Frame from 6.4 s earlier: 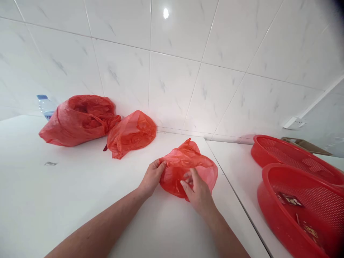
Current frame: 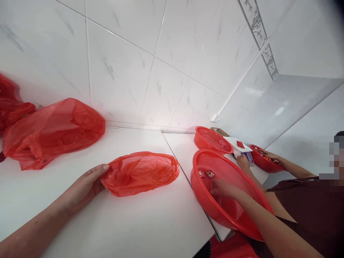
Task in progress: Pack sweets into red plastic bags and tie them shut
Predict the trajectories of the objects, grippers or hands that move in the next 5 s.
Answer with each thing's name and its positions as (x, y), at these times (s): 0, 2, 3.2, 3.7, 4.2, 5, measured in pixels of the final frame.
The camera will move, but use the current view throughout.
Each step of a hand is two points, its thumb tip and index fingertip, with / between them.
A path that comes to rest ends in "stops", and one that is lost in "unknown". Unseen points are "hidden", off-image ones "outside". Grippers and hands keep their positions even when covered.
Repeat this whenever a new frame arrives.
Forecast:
bunch of red wrapped sweets: (207, 175) (207, 159) (134, 171) stops

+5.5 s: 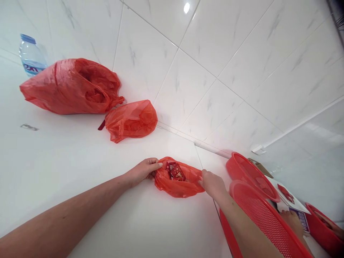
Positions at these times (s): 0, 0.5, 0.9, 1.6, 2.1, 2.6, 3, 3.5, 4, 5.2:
red plastic bag: (179, 178) (180, 181) (187, 174) (195, 173) (198, 175) (206, 200) (186, 188) (175, 184) (172, 184) (171, 172)
left hand: (164, 163)/(160, 169) (164, 165)/(159, 170) (164, 165)/(162, 165) (213, 140)/(216, 127) (181, 133)/(197, 119) (212, 148)/(227, 142) (181, 162)/(195, 156) (171, 161)/(176, 166) (162, 159)/(165, 162) (160, 157)/(158, 147)
right hand: (202, 180)/(203, 179) (201, 179)/(206, 179) (223, 156)/(224, 161) (235, 163)/(233, 164) (236, 158)/(232, 160) (195, 152)/(195, 170) (193, 149)/(190, 161) (181, 151)/(173, 157) (172, 164)/(168, 158) (192, 160)/(189, 156)

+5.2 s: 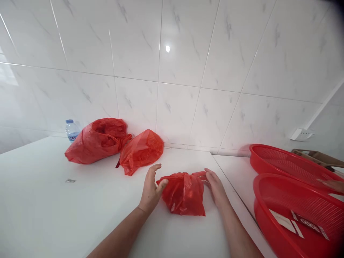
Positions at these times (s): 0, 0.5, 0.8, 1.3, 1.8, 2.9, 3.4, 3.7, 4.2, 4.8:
red plastic bag: (183, 193) (182, 198) (177, 194) (160, 201) (43, 189) (23, 189) stops
puffy red plastic bag: (141, 150) (141, 150) (141, 150) (141, 150) (141, 150) (145, 149) (148, 151) (149, 153) (180, 170) (151, 159)
left hand: (166, 180)/(163, 170) (182, 205)/(179, 178) unknown

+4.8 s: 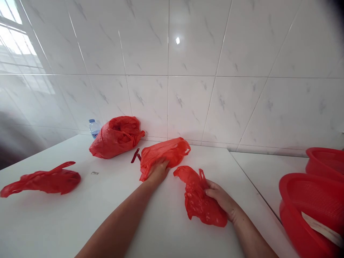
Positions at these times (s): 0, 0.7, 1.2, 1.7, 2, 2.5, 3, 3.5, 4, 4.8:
puffy red plastic bag: (163, 156) (154, 149) stops
red plastic bag: (201, 199) (201, 190) (204, 179) (207, 170) (200, 169) (200, 175) (208, 182) (190, 184) (192, 175) (196, 192)
left hand: (171, 167)/(172, 162) (175, 179)/(184, 176) (169, 169)/(174, 168) (187, 183)/(186, 185) (189, 186)/(187, 189) (202, 211)/(200, 210) (181, 178)/(185, 178) (177, 177)/(182, 166) (202, 219)/(198, 202) (186, 199)/(190, 175)
right hand: (205, 192)/(201, 189) (211, 177)/(210, 179) (238, 174)/(238, 180) (245, 172)/(232, 168) (232, 175)/(239, 169) (203, 184)/(200, 180) unknown

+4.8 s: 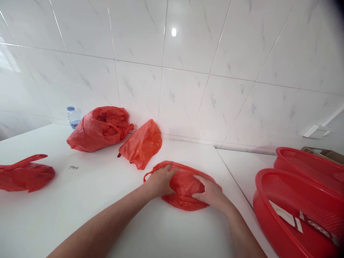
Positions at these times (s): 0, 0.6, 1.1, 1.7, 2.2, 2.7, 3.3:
red plastic bag: (184, 186) (188, 185) (182, 181) stops
red plastic colander basket: (301, 214) (301, 214) (301, 214) (301, 214) outside outside outside
left hand: (174, 193)/(179, 170) (193, 219)/(190, 206) (190, 201)/(199, 205) (187, 202)/(195, 202) (187, 204)/(194, 200) (187, 205)/(193, 199) (190, 205)/(193, 200)
right hand: (195, 192)/(194, 175) (201, 178)/(202, 169) (202, 178)/(202, 170) (277, 197)/(269, 183) outside outside outside

